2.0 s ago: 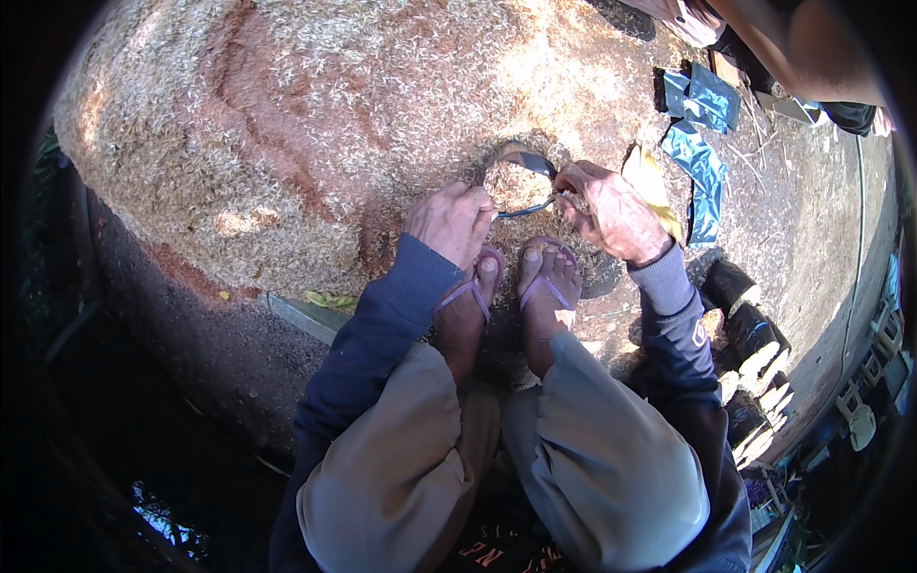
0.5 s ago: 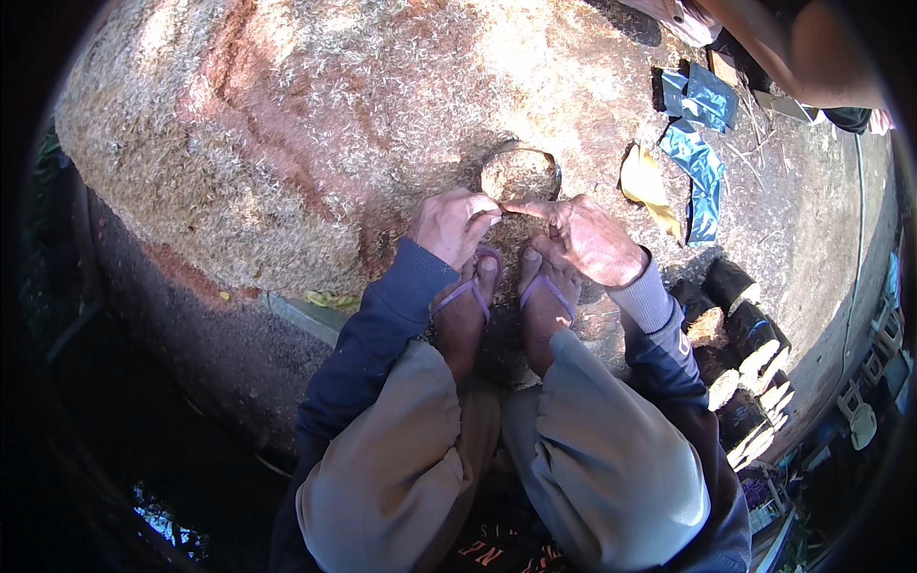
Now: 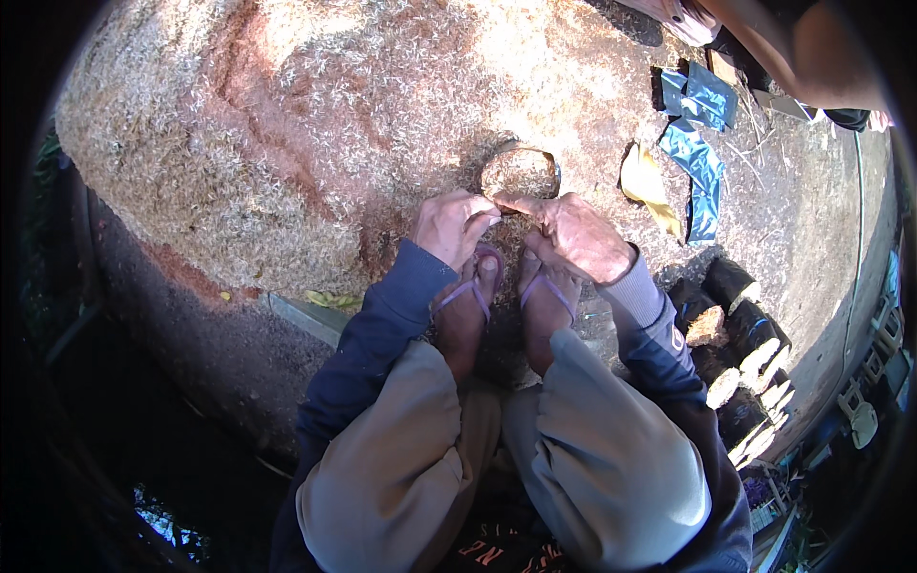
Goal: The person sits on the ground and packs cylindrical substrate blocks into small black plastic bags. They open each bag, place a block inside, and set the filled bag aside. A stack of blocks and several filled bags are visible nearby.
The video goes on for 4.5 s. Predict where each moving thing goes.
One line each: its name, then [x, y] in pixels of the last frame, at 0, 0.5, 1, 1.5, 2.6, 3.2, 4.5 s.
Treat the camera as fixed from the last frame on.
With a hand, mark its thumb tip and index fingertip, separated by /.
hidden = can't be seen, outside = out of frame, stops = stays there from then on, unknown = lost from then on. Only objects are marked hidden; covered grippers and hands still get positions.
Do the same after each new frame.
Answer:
left hand: [491, 217]/[489, 209] [491, 216]/[491, 211] [498, 211]/[481, 189] [481, 189]/[469, 160] [485, 191]/[472, 163] [480, 194]/[467, 166] [466, 205]/[455, 176]
right hand: [534, 235]/[502, 195] [562, 218]/[531, 171] [559, 225]/[527, 173] [529, 218]/[497, 176] [537, 219]/[511, 183] [558, 220]/[537, 193] [505, 139]/[482, 113]

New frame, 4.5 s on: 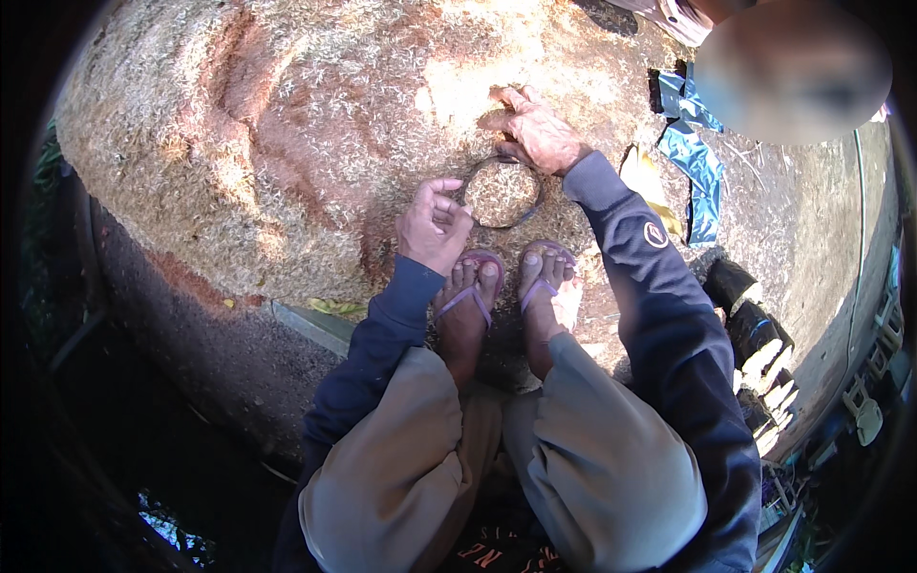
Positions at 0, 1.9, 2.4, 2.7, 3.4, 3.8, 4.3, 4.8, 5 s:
right hand: [504, 145]/[480, 119] [490, 112]/[494, 58] [529, 151]/[518, 115] [542, 168]/[540, 133] [487, 247]/[484, 191] [496, 118]/[496, 69] [496, 144]/[480, 116] [533, 185]/[520, 143] [537, 180]/[534, 136]

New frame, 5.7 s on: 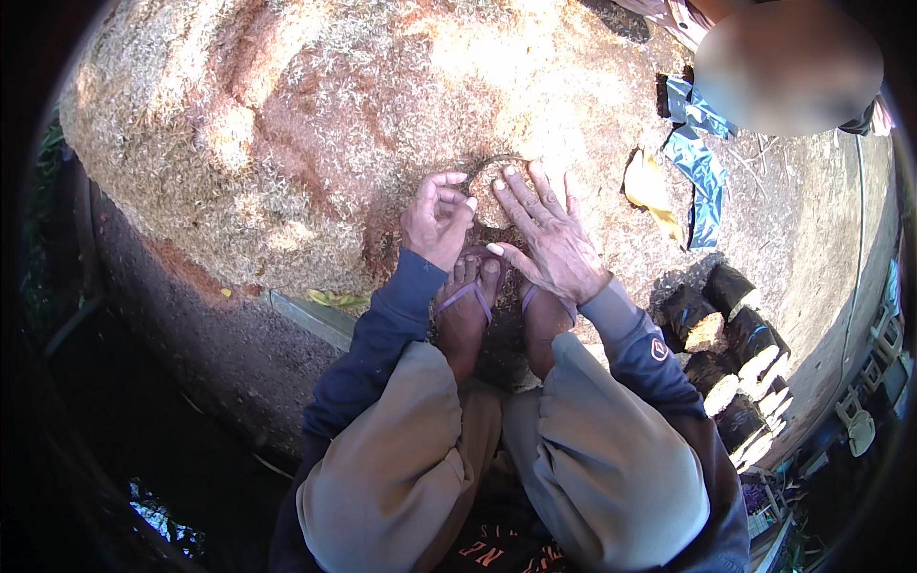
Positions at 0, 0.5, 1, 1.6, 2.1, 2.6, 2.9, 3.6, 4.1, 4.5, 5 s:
left hand: [471, 203]/[460, 177] [492, 207]/[461, 174] [488, 207]/[465, 180] [480, 200]/[462, 183] [447, 180]/[461, 182] stops
right hand: [499, 247]/[503, 182] [519, 217]/[526, 158] [493, 103]/[506, 58] [542, 159]/[535, 131] [507, 205]/[515, 141] [478, 241]/[476, 180] [485, 241]/[488, 171] [516, 152]/[507, 121] [526, 195]/[520, 154] [476, 238]/[477, 172] [480, 244]/[485, 169]

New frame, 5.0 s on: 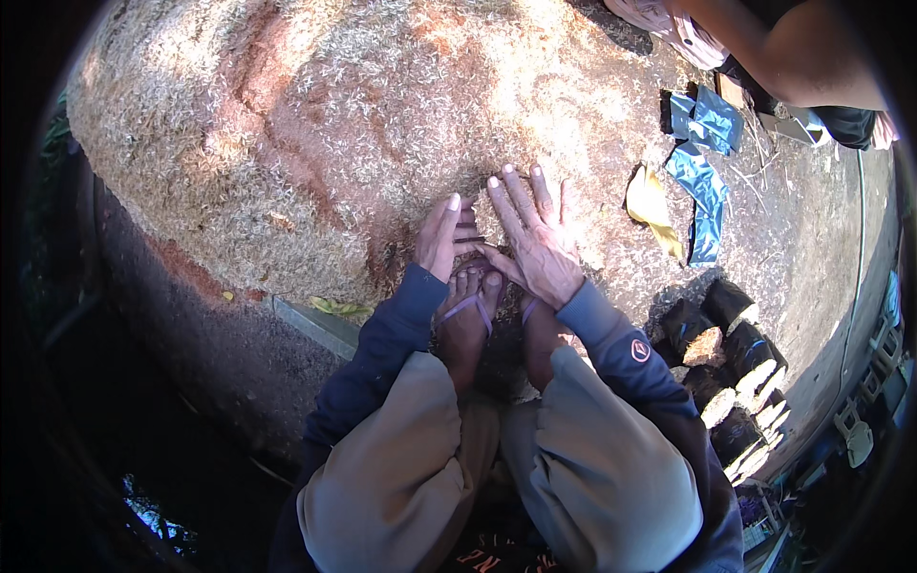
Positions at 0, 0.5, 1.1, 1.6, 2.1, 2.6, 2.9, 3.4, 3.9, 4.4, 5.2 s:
black plastic bag filled with substrate: [512, 212] [510, 209] [528, 222] [505, 203] [545, 220] [561, 244] [568, 247] [584, 275] [576, 273] [574, 276] [557, 258]
left hand: [450, 194]/[465, 201] [454, 195]/[457, 197] [496, 222]/[496, 175] [485, 216]/[502, 171] [525, 251]/[550, 195] [509, 209]/[556, 185] [524, 219]/[555, 185] [533, 203]/[580, 210] [561, 257]/[578, 219] [570, 288]/[579, 227] [529, 229]/[540, 206]
right hand: [482, 257]/[490, 183] [509, 256]/[546, 160] [507, 277]/[595, 176] [545, 296]/[584, 231] [635, 286]/[639, 276] [594, 308]/[638, 248] [624, 292]/[638, 280] [613, 277]/[643, 237] [610, 271]/[605, 239] [591, 271]/[595, 243] [538, 321]/[608, 240]

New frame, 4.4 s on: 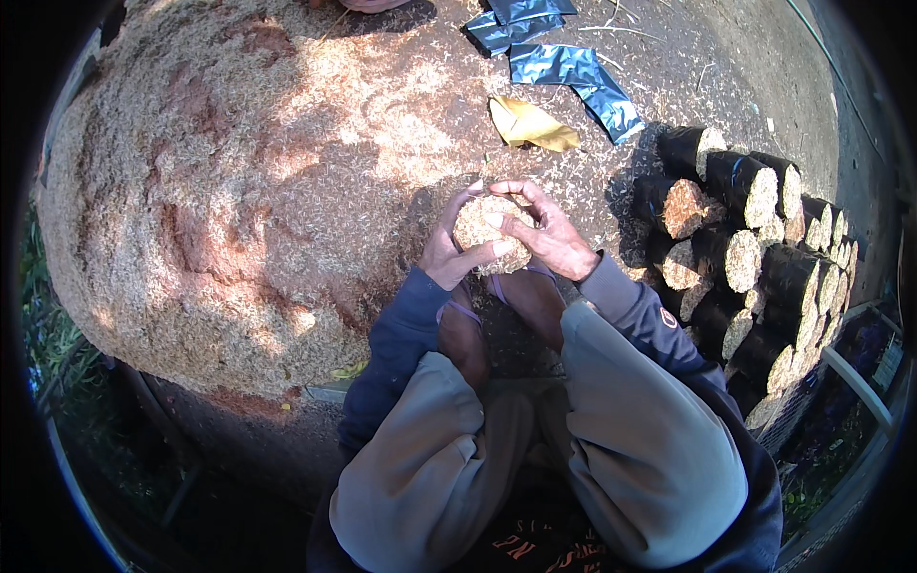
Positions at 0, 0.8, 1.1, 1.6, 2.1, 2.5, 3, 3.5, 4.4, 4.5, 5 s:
black plastic bag filled with substrate: [493, 233] [471, 228] [481, 225] [598, 248] [757, 328] [763, 314] stops
left hand: [493, 246]/[478, 190] [428, 223]/[447, 196] [424, 213]/[449, 196] [505, 248]/[510, 191] [492, 244]/[517, 218] [494, 248]/[516, 220] [490, 242]/[515, 220] [483, 233]/[509, 217] [474, 226]/[503, 215] stops
right hand: [493, 221]/[491, 193] [479, 292]/[489, 185] [488, 274]/[505, 187] [571, 293]/[633, 217] [730, 327]/[771, 328] [744, 309]/[777, 327] [738, 325]/[790, 315] [731, 331]/[759, 301] [731, 320]/[769, 288] [729, 320]/[768, 288] [726, 327]/[769, 288]

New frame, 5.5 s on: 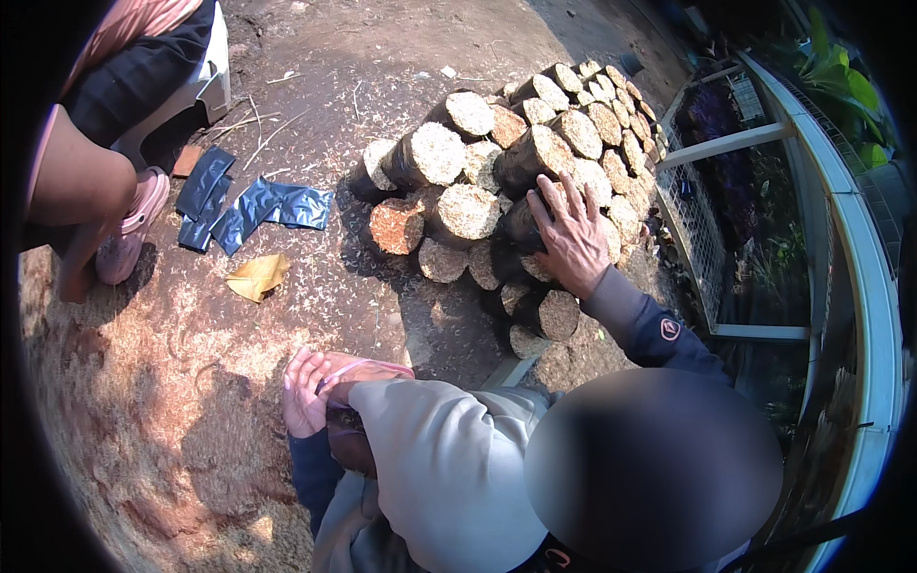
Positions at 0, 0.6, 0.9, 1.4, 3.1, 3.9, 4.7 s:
right hand: [543, 244]/[530, 193] [551, 234]/[525, 197] [541, 253]/[515, 195] [538, 257]/[505, 201] [556, 265]/[531, 195] [545, 267]/[542, 200] [541, 243]/[540, 196]

